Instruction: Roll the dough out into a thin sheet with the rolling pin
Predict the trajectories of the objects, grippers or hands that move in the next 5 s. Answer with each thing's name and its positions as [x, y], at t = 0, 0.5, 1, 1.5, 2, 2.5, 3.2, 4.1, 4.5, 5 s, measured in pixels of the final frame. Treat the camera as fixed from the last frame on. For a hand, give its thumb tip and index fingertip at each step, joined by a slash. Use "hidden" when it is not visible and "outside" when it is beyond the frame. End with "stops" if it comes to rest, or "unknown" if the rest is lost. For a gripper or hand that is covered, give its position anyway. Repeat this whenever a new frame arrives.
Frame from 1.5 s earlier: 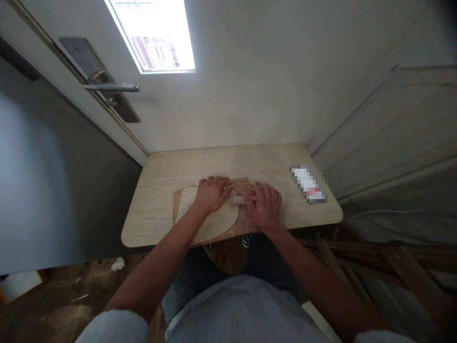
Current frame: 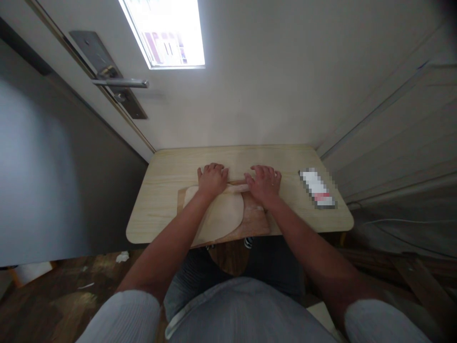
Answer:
wooden rolling pin: [238, 189] [237, 186] [243, 197] [249, 219] [249, 213] [237, 201] [228, 204] [230, 207] [235, 205] [233, 204]
pale dough sheet: [213, 214] [213, 214] [213, 214] [213, 214] [211, 212] [208, 213] [215, 223] [228, 232] stops
wooden cutting board: [223, 212] [223, 212] [223, 212] [223, 212] [222, 213] [213, 210] [213, 219] [219, 224] [226, 226] [226, 226]
left hand: [227, 169]/[224, 170] [229, 163]/[227, 164] [236, 188]/[233, 177] [244, 229]/[239, 209] [213, 233]/[207, 214] [218, 248]/[208, 229] [247, 270]/[243, 247] [218, 206]/[210, 191] [218, 201]/[214, 187] [219, 195]/[219, 184]
right hand: [248, 174]/[252, 170] [247, 169]/[252, 166] [252, 194]/[257, 185] [260, 225]/[265, 212] [264, 229]/[265, 221] [246, 214]/[248, 208] [243, 215]/[244, 208] [244, 218]/[243, 209] [249, 215]/[248, 206] [243, 215]/[245, 205]

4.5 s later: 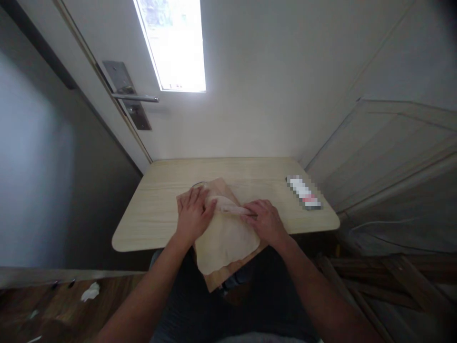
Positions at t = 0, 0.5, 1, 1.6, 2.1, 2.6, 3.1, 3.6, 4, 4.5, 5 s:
wooden rolling pin: [230, 207] [228, 206] [228, 207] [231, 207] [231, 208] [229, 201] [227, 198] [228, 207] [221, 218] [218, 209] [217, 203]
left hand: [214, 201]/[210, 190] [215, 196]/[215, 188] [215, 198]/[215, 192] [214, 200]/[215, 194] [214, 200]/[214, 194] [212, 189]/[212, 183] [214, 181]/[213, 176] [213, 198]/[211, 190] [202, 205]/[203, 198] [201, 197]/[203, 188] [202, 185]/[203, 181]
right hand: [244, 216]/[243, 208] [238, 215]/[240, 207] [240, 212]/[242, 209] [241, 207]/[244, 204] [242, 208]/[244, 207] [241, 199]/[242, 193] [241, 188]/[242, 184] [242, 216]/[242, 207] [236, 223]/[235, 215] [230, 208]/[232, 196] [229, 192]/[232, 184]

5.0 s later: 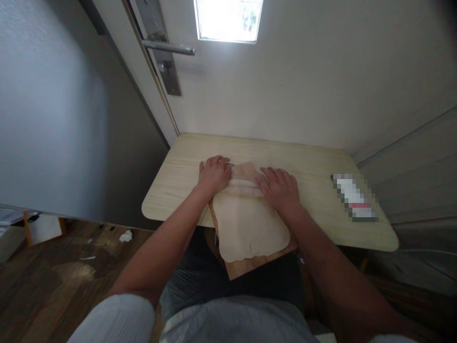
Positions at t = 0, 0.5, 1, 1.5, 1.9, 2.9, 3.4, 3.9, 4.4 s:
wooden rolling pin: [243, 189] [245, 191] [247, 193] [245, 183] [246, 183] [248, 188] [248, 182] [249, 179] [249, 175]
left hand: [230, 167]/[230, 162] [231, 169]/[230, 165] [238, 177]/[235, 168] [238, 164]/[237, 159] [237, 160]/[234, 162] [242, 178]/[240, 167] [245, 166]/[244, 160] [246, 161]/[245, 159] [245, 154]/[243, 154]
right hand: [259, 180]/[262, 170] [261, 187]/[264, 179] [257, 193]/[261, 182] [257, 176]/[261, 169] [257, 172]/[261, 166] [255, 190]/[260, 178] [258, 175]/[262, 167] [259, 169]/[262, 163] [260, 162]/[263, 160]

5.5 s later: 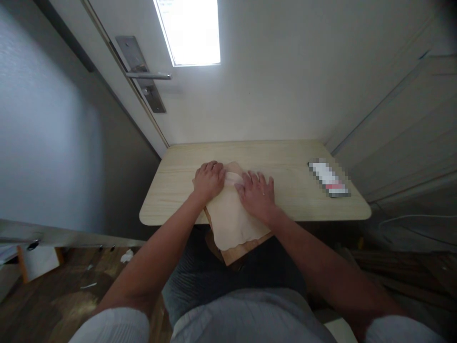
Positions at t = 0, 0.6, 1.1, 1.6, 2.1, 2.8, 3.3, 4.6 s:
wooden rolling pin: [233, 182] [232, 193] [233, 178] [235, 176] [233, 177] [230, 192] [233, 179] [238, 172]
left hand: [225, 171]/[224, 167] [220, 187]/[218, 173] [228, 163]/[228, 157] [230, 158]/[230, 154] [227, 163]/[228, 159] [221, 184]/[219, 171] [227, 167]/[226, 161] [233, 156]/[232, 155]
right hand: [239, 185]/[244, 175] [234, 208]/[242, 189] [240, 174]/[247, 164] [242, 166]/[249, 159] [240, 173]/[246, 165] [233, 202]/[242, 184] [238, 181]/[245, 170] [243, 163]/[246, 160]

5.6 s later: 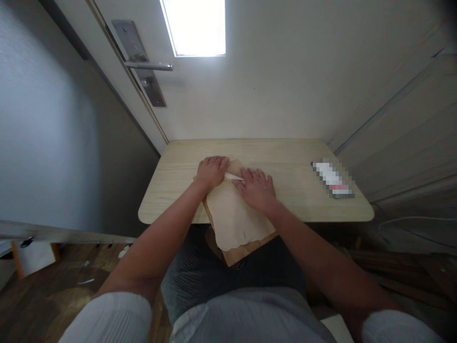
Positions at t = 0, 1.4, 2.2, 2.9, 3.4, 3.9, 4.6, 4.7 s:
wooden rolling pin: [233, 177] [241, 190] [231, 186] [212, 171] [203, 175] [195, 172] stops
pale dough sheet: [235, 212] [235, 212] [240, 212] [220, 194] stops
wooden cutting board: [235, 211] [239, 210] [239, 211] [222, 193] stops
right hand: [236, 181]/[242, 171] [236, 172]/[236, 173] [235, 170]/[232, 163] [259, 178]/[263, 178] [246, 170]/[249, 172] [230, 171]/[233, 170] [232, 167]/[230, 167] [229, 166]/[228, 166]

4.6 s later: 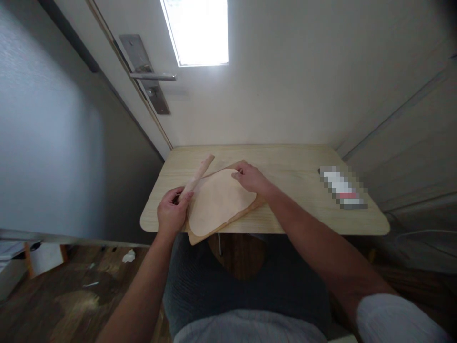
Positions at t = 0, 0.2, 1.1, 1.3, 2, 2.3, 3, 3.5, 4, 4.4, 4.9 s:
wooden rolling pin: [196, 179] [197, 179] [169, 173] [164, 172] [202, 173] [220, 170] [225, 176] [217, 184] [231, 168] [233, 179] [234, 175]
pale dough sheet: [220, 201] [220, 201] [201, 205] [191, 207] [229, 205] [226, 206] [225, 209] [229, 208] [228, 206] stops
left hand: [191, 193]/[186, 190] [191, 193]/[187, 190] [173, 188]/[172, 188] [170, 188]/[167, 189] [197, 186]/[196, 187] [214, 180]/[212, 182] [211, 188]/[213, 188] [205, 197]/[204, 200] [220, 182]/[221, 183] [220, 189]/[218, 190] [218, 189]/[217, 191]
right hand: [235, 174]/[234, 173] [232, 173]/[232, 173] [176, 166]/[184, 170] [168, 163]/[178, 167] [245, 178]/[246, 178] [238, 181]/[236, 182] [237, 178]/[236, 177] [238, 176]/[237, 177] [240, 176]/[235, 174] [236, 178]/[232, 175] [235, 173]/[235, 171]

